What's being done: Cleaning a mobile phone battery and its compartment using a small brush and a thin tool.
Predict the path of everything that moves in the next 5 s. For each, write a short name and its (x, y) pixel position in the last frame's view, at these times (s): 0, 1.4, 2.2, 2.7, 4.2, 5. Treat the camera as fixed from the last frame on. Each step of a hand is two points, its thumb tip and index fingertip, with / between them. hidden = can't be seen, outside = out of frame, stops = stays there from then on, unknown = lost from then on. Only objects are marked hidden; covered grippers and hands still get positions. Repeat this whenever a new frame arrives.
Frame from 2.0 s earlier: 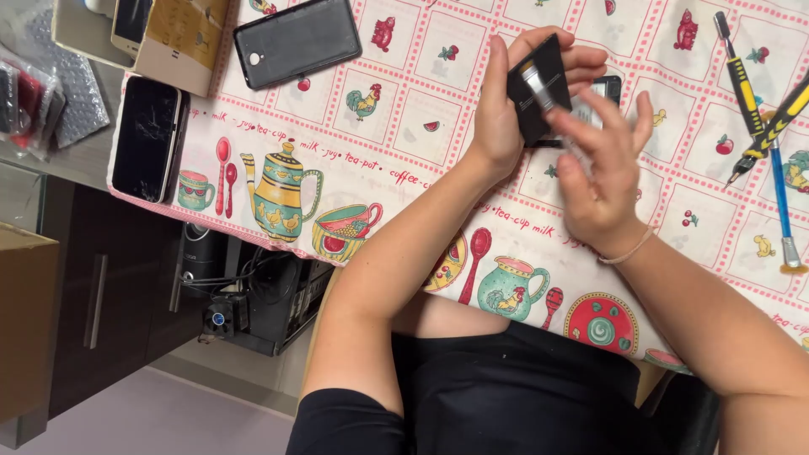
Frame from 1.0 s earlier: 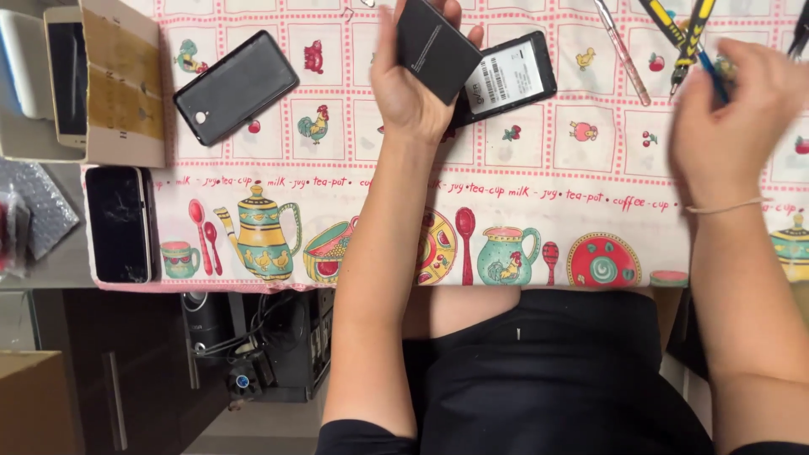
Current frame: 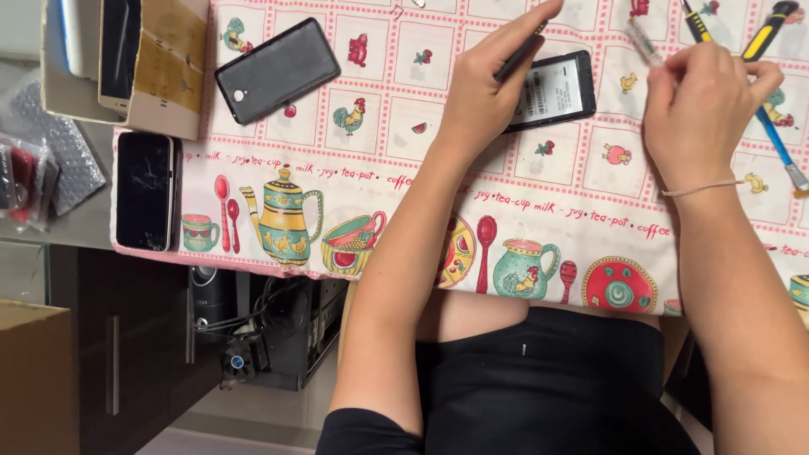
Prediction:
black phone battery: (520, 52) (568, 97) stops
small brush with clear pink handle: (648, 49) (639, 138) (621, 140) (627, 138) (636, 132) (593, 159)
left hand: (536, 46)/(556, 4) (575, 87)/(609, 54) (573, 89)/(606, 54) (579, 85)/(607, 56) (577, 87)/(607, 56) (563, 100)/(607, 58)
right hand: (666, 68)/(674, 77) (639, 149)/(637, 132) (625, 152)/(622, 140) (631, 154)/(629, 133) (639, 147)/(635, 126) (604, 180)/(596, 166)

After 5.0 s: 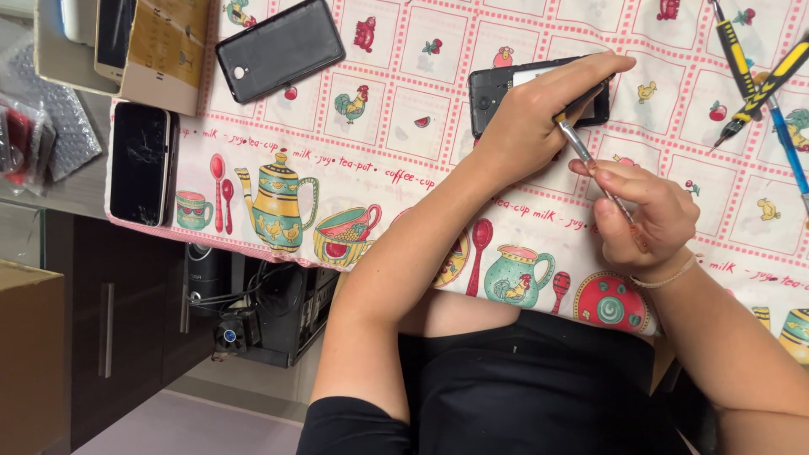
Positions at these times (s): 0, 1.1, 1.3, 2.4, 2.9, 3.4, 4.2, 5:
black phone battery: (582, 100) (582, 100) (580, 102) (579, 102) (559, 93) (576, 127) (575, 125) (566, 116)
small brush with clear pink handle: (598, 174) (619, 169) (597, 176) (635, 162) (695, 139) (687, 157) (685, 155) (683, 186)
left hand: (575, 105)/(627, 65) (571, 109)/(628, 68) (581, 101)/(626, 68) (589, 95)/(627, 67) (595, 70)/(580, 79) (609, 75)/(572, 105) (608, 75)/(576, 102) (592, 61)/(567, 89)
right hand: (608, 195)/(602, 179) (624, 184)/(622, 165) (607, 195)/(603, 180) (637, 170)/(637, 155) (692, 165)/(706, 124) (680, 153)/(678, 140) (675, 154)/(673, 138) (666, 188)/(655, 166)

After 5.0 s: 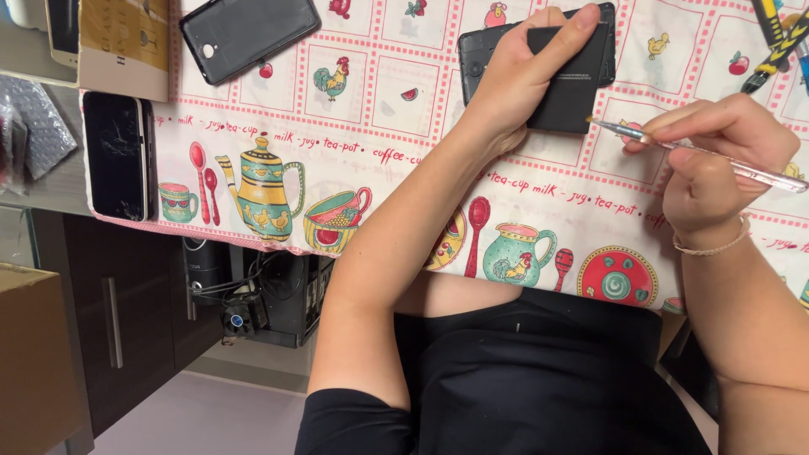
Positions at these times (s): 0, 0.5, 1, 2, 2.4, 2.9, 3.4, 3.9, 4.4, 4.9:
black phone battery: (564, 80) (560, 74) (571, 83) (591, 72) (583, 63) (577, 53) (581, 57) (593, 75) (593, 77) (584, 66)
small brush with clear pink handle: (695, 152) (693, 147) (696, 129) (717, 104) (702, 136) (707, 148) (704, 140) (722, 120) (724, 108) (699, 119)
left hand: (593, 13)/(565, 48) (587, 7)/(556, 47) (614, 51)/(596, 37) (611, 52)/(613, 42) (602, 36)/(593, 35) (592, 27)/(595, 13) (598, 31)/(592, 27) (615, 55)/(616, 45) (613, 58)/(617, 46) (603, 39)/(599, 35)
right hand: (677, 155)/(665, 130) (675, 151)/(665, 127) (680, 121)/(681, 107) (716, 98)/(719, 86) (684, 135)/(680, 117) (688, 155)/(678, 132) (688, 143)/(679, 125) (716, 114)/(714, 99) (718, 106)/(721, 88) (689, 119)/(693, 102)

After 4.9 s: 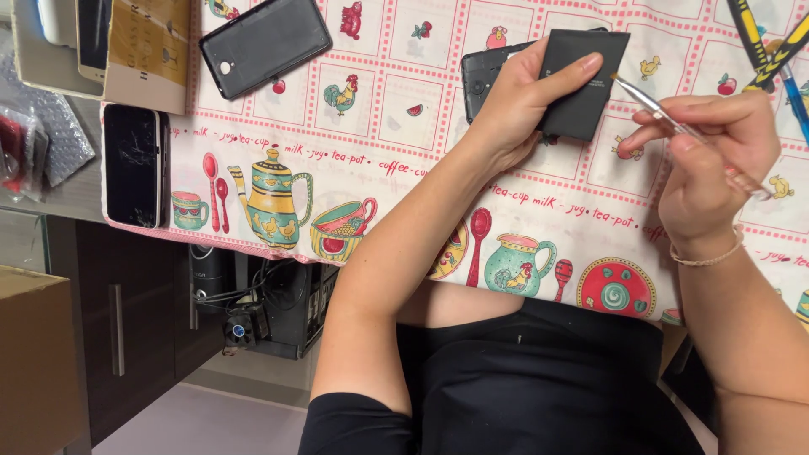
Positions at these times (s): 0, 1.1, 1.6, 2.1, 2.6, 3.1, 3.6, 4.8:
black phone battery: (580, 85) (589, 51) (654, 112) (598, 80) (591, 75) (590, 80) (588, 88) (592, 87)
small brush with clear pink handle: (690, 135) (726, 107) (781, 132) (721, 113) (677, 126) (652, 151) (667, 140) (666, 148)
left hand: (597, 60)/(594, 56) (574, 56)/(539, 42) (627, 127)/(595, 113) (619, 88)/(647, 40) (605, 73)/(636, 29) (604, 78)/(639, 36) (603, 78)/(643, 42) (605, 80)/(647, 45)
right hand: (681, 135)/(684, 119) (740, 94)/(712, 91) (700, 101)/(759, 119) (722, 148)/(715, 80) (687, 150)/(688, 119) (665, 170)/(662, 140) (681, 159)/(680, 130) (682, 163)/(679, 139)

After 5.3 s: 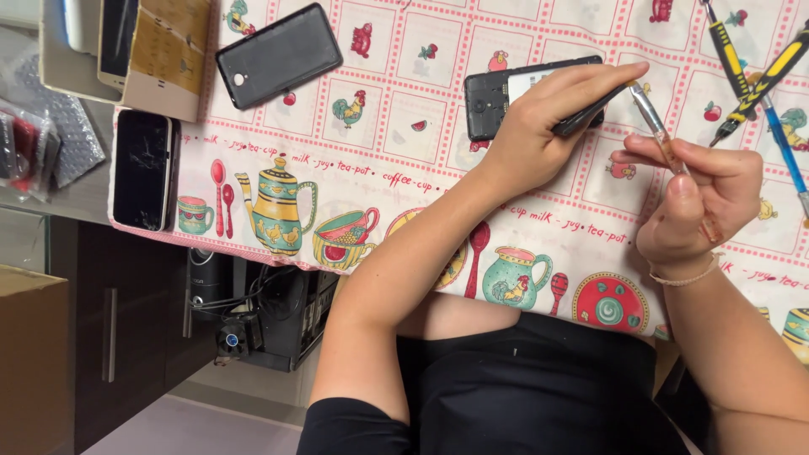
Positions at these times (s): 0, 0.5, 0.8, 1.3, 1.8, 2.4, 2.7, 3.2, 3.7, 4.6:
black phone battery: (590, 109) (588, 107) (588, 108) (588, 106) (588, 104) (587, 106) (586, 108) (589, 106) (577, 123) (571, 123)
small brush with clear pink handle: (674, 161) (665, 157) (665, 150) (631, 181) (620, 185) (667, 156) (664, 161) (631, 180) (697, 154) (685, 160)
left hand: (600, 104)/(637, 72) (599, 102)/(635, 70) (598, 104)/(635, 71) (591, 108)/(630, 72) (586, 106)/(632, 66) (597, 101)/(633, 70) (599, 103)/(635, 71) (581, 123)/(634, 71) (606, 107)/(620, 89) (599, 106)/(604, 90)
right hand: (686, 173)/(686, 150) (676, 182)/(679, 155) (680, 175)/(682, 151) (642, 200)/(640, 175) (629, 204)/(625, 179) (676, 169)/(682, 148) (675, 175)/(680, 152) (645, 196)/(638, 169) (720, 161)/(697, 145) (699, 170)/(676, 149)

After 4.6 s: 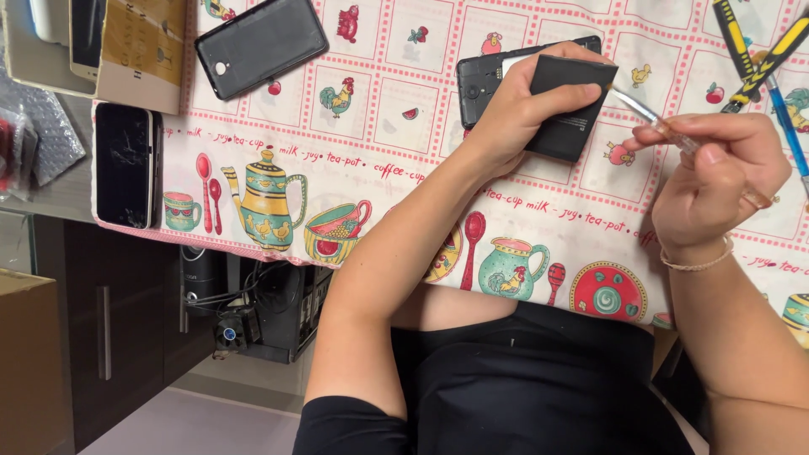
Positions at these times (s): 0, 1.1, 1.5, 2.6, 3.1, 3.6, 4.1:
black phone battery: (568, 107) (558, 100) (566, 109) (564, 111) (558, 102) stops
small brush with clear pink handle: (686, 144) (680, 173) (688, 164) (685, 142) (678, 170) (668, 174) (674, 162)
left hand: (597, 89)/(602, 71) (585, 74)/(588, 61) (595, 90)/(584, 82) (593, 92)/(598, 77) (583, 79)/(579, 68) (577, 68)/(572, 61) (581, 74)/(578, 61)
right hand: (702, 154)/(677, 133) (691, 164)/(653, 152) (700, 160)/(669, 145) (698, 148)/(677, 123) (686, 171)/(653, 152) (676, 176)/(646, 158) (687, 156)/(653, 145)

